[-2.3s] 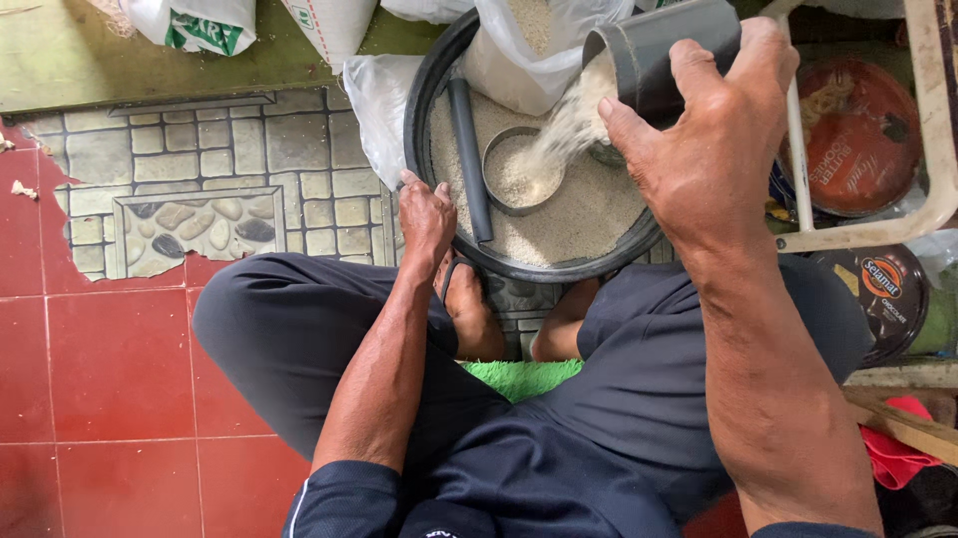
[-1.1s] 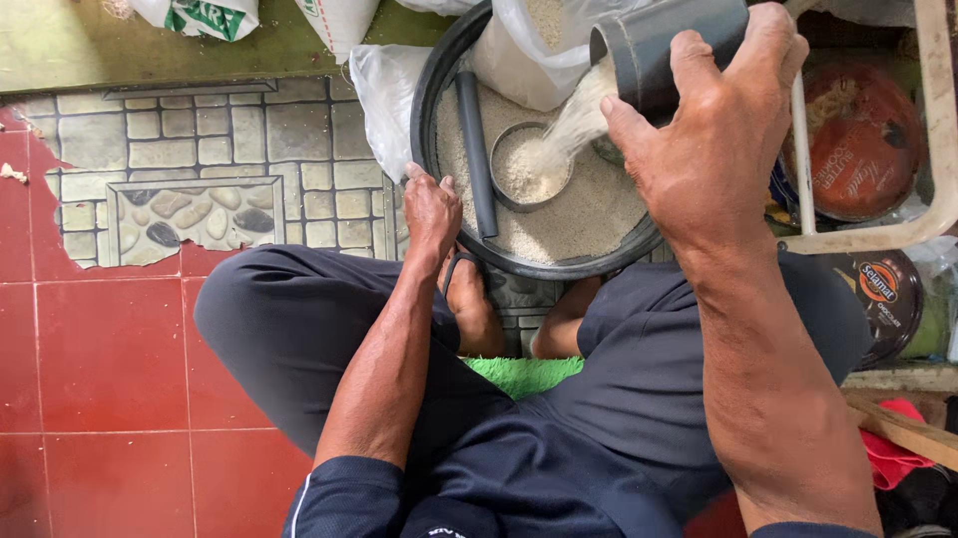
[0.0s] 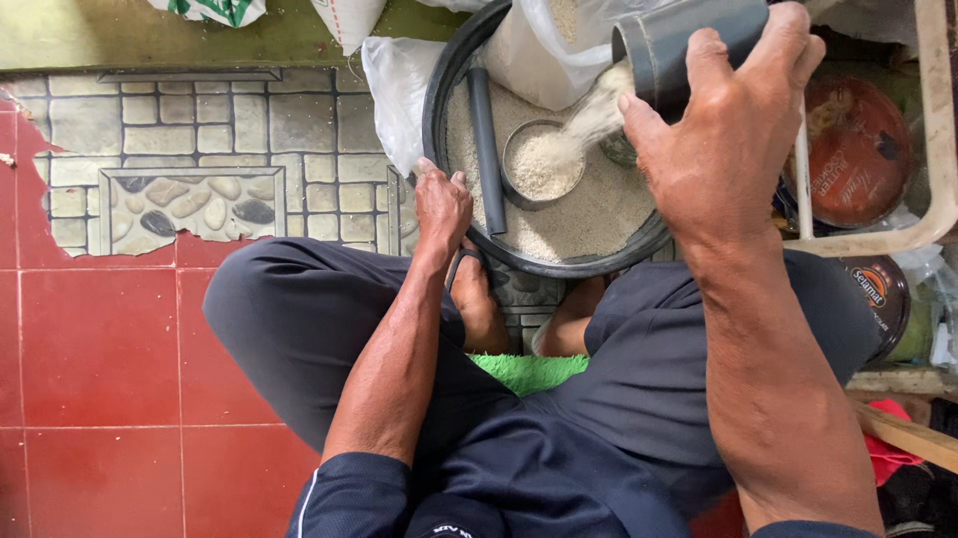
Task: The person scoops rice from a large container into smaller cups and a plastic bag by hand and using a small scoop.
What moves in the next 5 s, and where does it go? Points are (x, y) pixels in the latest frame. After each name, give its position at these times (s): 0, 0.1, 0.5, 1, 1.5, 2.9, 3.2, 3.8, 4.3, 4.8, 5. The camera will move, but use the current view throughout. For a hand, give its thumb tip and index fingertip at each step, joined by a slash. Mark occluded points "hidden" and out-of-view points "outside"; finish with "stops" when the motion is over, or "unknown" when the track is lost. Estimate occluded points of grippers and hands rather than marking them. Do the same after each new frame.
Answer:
small grey scoop cup: (689, 48) (682, 44) (652, 47) (677, 55) (663, 43) (627, 188) (617, 190) (625, 182) stops
grey leveling pipe: (486, 151) (486, 151) (486, 151) (486, 151) (486, 151) (488, 126) (498, 135) (581, 201) (565, 174) (579, 100) (588, 90)
left hand: (459, 173)/(419, 160) (459, 173)/(420, 161) (457, 174)/(419, 163) (457, 173)/(420, 163) (457, 172)/(440, 178) (508, 202)/(480, 183) (489, 191)/(470, 190) (512, 257)/(507, 240) (481, 164)/(472, 151) (502, 103)/(488, 80) (505, 109)/(489, 85)
right hand: (622, 96)/(704, 45) (617, 95)/(695, 42) (595, 103)/(669, 42) (615, 117)/(694, 57) (602, 100)/(683, 32) (654, 183)/(659, 172) (643, 193)/(649, 185) (610, 133)/(606, 124) (602, 199)/(606, 182) (611, 150)/(618, 137) (620, 143)/(630, 130)

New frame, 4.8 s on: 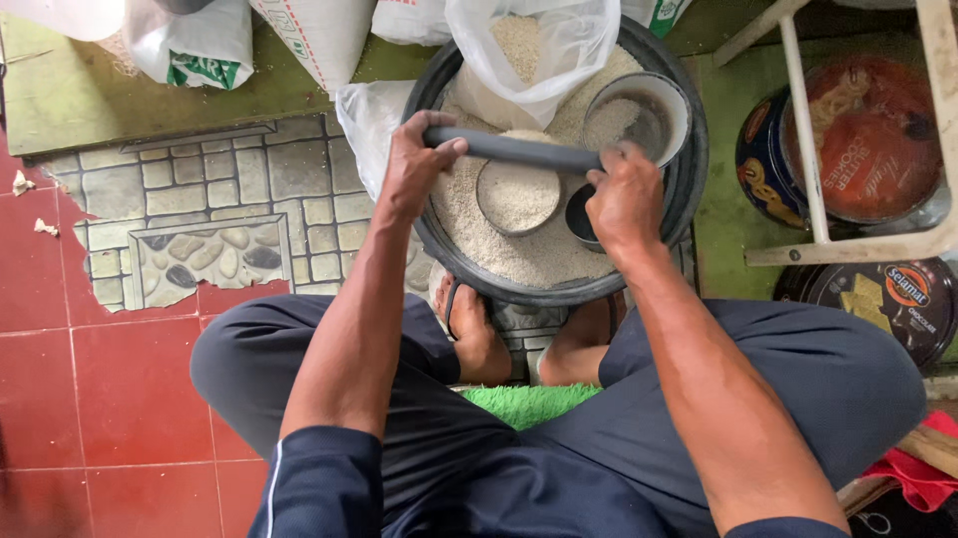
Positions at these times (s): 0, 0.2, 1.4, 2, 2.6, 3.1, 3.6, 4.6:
grey leveling pipe: (518, 151) (523, 146) (449, 187) (454, 135) stops
clear plastic bag of rice: (527, 60) (527, 60) (527, 60) (530, 41) (523, 89) (518, 98) (522, 117) (513, 114)
left hand: (466, 144)/(452, 122) (471, 149)/(454, 126) (463, 235)/(426, 232) (449, 149)/(453, 167) (473, 123)/(467, 123) (494, 149)/(492, 133) (489, 160)/(498, 159) (503, 143)/(502, 146)
right hand: (588, 174)/(595, 160) (594, 169)/(604, 154) (552, 207)/(566, 183) (575, 22)/(597, 85) (589, 100)/(594, 104) (546, 134)/(547, 142) (563, 173)/(559, 173) (505, 236)/(560, 159)

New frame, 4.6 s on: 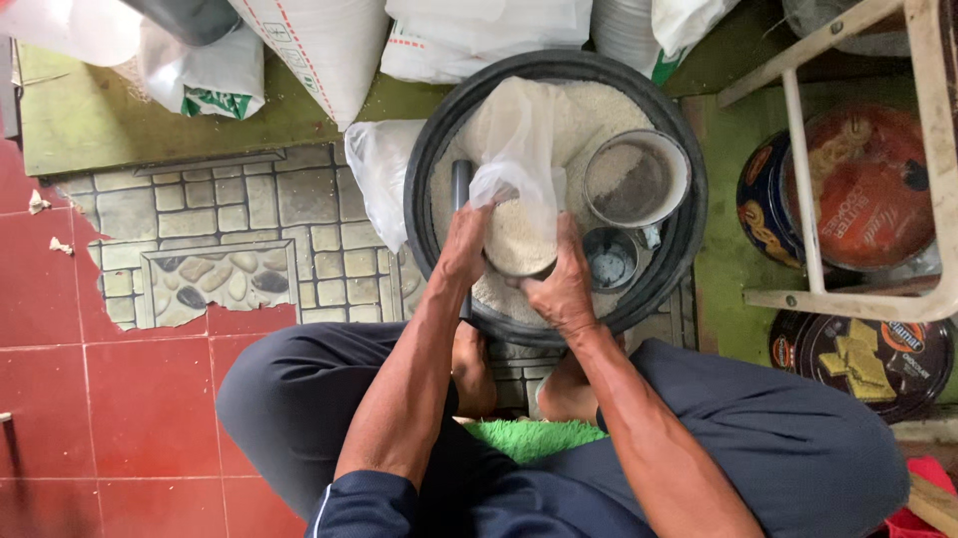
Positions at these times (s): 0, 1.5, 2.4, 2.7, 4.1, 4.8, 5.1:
metal measuring can: (521, 242) (559, 227) (566, 218) (562, 200) (594, 170) (633, 148) (651, 126)
clear plastic bag of rice: (516, 149) (519, 121) (528, 115) (528, 112) (548, 88) (542, 102) (546, 103)
left hand: (504, 196)/(504, 193) (511, 160)/(514, 177) (514, 168)/(528, 182) (505, 160)/(524, 177) (541, 146)/(565, 162) (531, 169)/(551, 199) (527, 180)/(534, 199)
right hand: (505, 282)/(560, 211) (558, 229)/(567, 142) (558, 127)/(571, 144) (578, 112)/(568, 135) (547, 107)/(648, 147) (603, 111)/(683, 119) (635, 90)/(719, 92)

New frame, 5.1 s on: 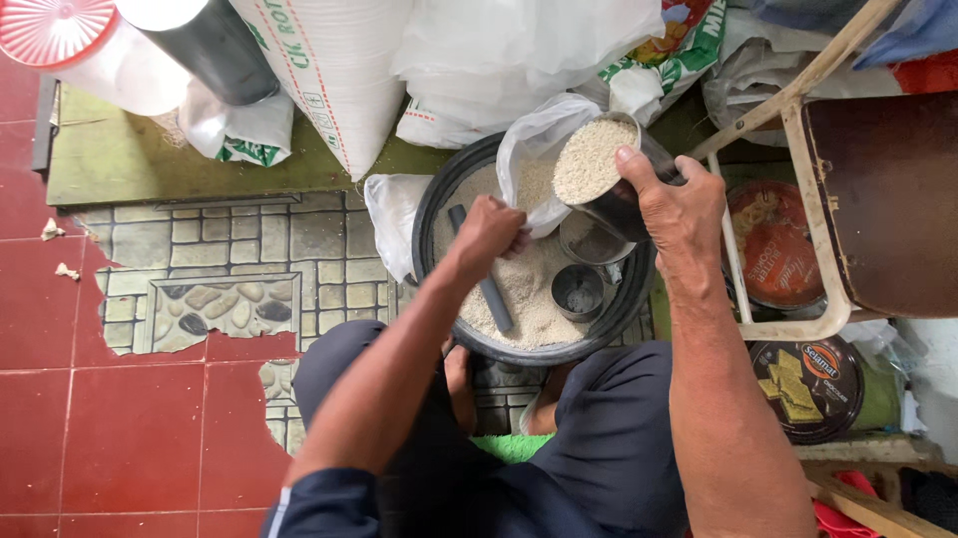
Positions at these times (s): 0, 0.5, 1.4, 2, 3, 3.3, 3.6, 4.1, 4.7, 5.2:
metal measuring can: (614, 179) (617, 170) (617, 152) (617, 142) (629, 121) (628, 117) (637, 109) (643, 102) (646, 92) (650, 83)
left hand: (522, 219)/(527, 234) (515, 223)/(516, 236) (542, 235)/(525, 230) (533, 225)/(538, 217) (524, 246)/(535, 235) stops
right hand: (603, 153)/(658, 160) (601, 150)/(658, 162) (591, 142)/(669, 131) (602, 135)/(673, 122) (607, 108)/(675, 89) (596, 111)/(669, 103) (601, 108)/(681, 75) (600, 107)/(685, 75) (597, 100)/(686, 64) (596, 99)/(689, 60)

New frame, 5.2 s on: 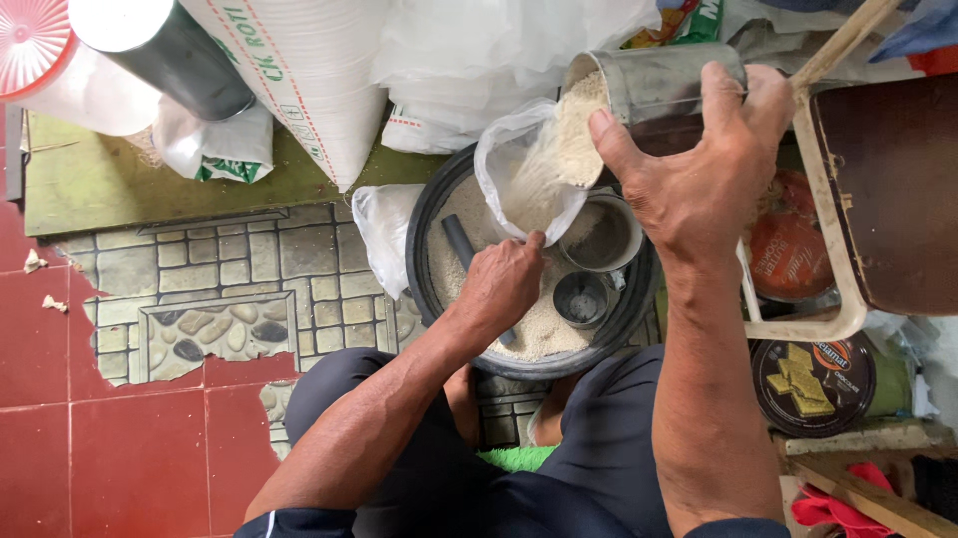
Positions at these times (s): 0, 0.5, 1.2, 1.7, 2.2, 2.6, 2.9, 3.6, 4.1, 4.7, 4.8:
metal measuring can: (656, 105) (662, 99) (658, 94) (657, 87) (661, 87) (663, 84) (668, 84) (672, 82) (666, 82) (650, 82) (650, 82)
right hand: (596, 123)/(699, 78) (599, 119)/(708, 69) (586, 120)/(700, 66) (587, 110)/(704, 59) (582, 110)/(703, 56) (580, 106)/(705, 57) (583, 106)/(712, 42) (578, 103)/(720, 17) (575, 112)/(712, 18) (568, 112)/(697, 15) (564, 115)/(694, 15)

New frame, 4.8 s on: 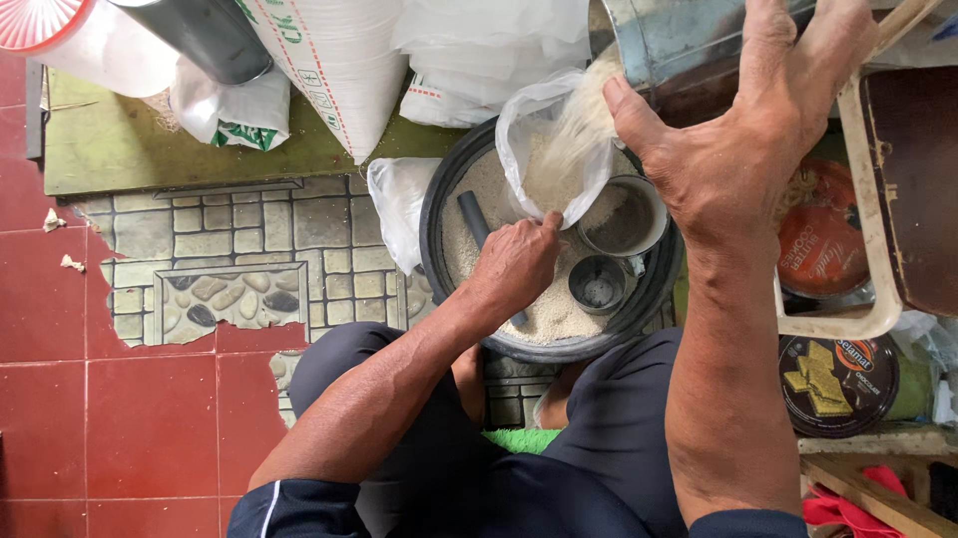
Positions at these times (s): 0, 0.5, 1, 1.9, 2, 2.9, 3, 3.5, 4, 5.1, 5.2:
metal measuring can: (699, 42) (695, 42) (698, 43) (680, 49) (674, 49) (672, 55) (665, 55) (648, 64) (623, 77) (525, 267) (526, 265)
clear plastic bag of rice: (552, 151) (553, 150) (552, 149) (552, 150) (552, 150) (549, 150) (550, 150) (550, 152) (545, 157) (566, 138) (566, 138)
left hand: (537, 246)/(547, 235) (536, 248)/(548, 234) (538, 244)/(546, 233) (556, 244)/(547, 233) (560, 246)/(547, 233) (558, 246)/(545, 232) (561, 246)/(545, 232) (561, 243)/(544, 230) (554, 243)/(542, 223) (549, 175)/(537, 182) (545, 179)/(538, 188)
right hand: (599, 79)/outside (598, 79)/outside (599, 79)/outside (595, 86)/outside (594, 82)/outside (597, 84)/outside (590, 84)/outside (579, 102)/outside (572, 122)/outside (498, 265)/(547, 249) (499, 264)/(546, 248)

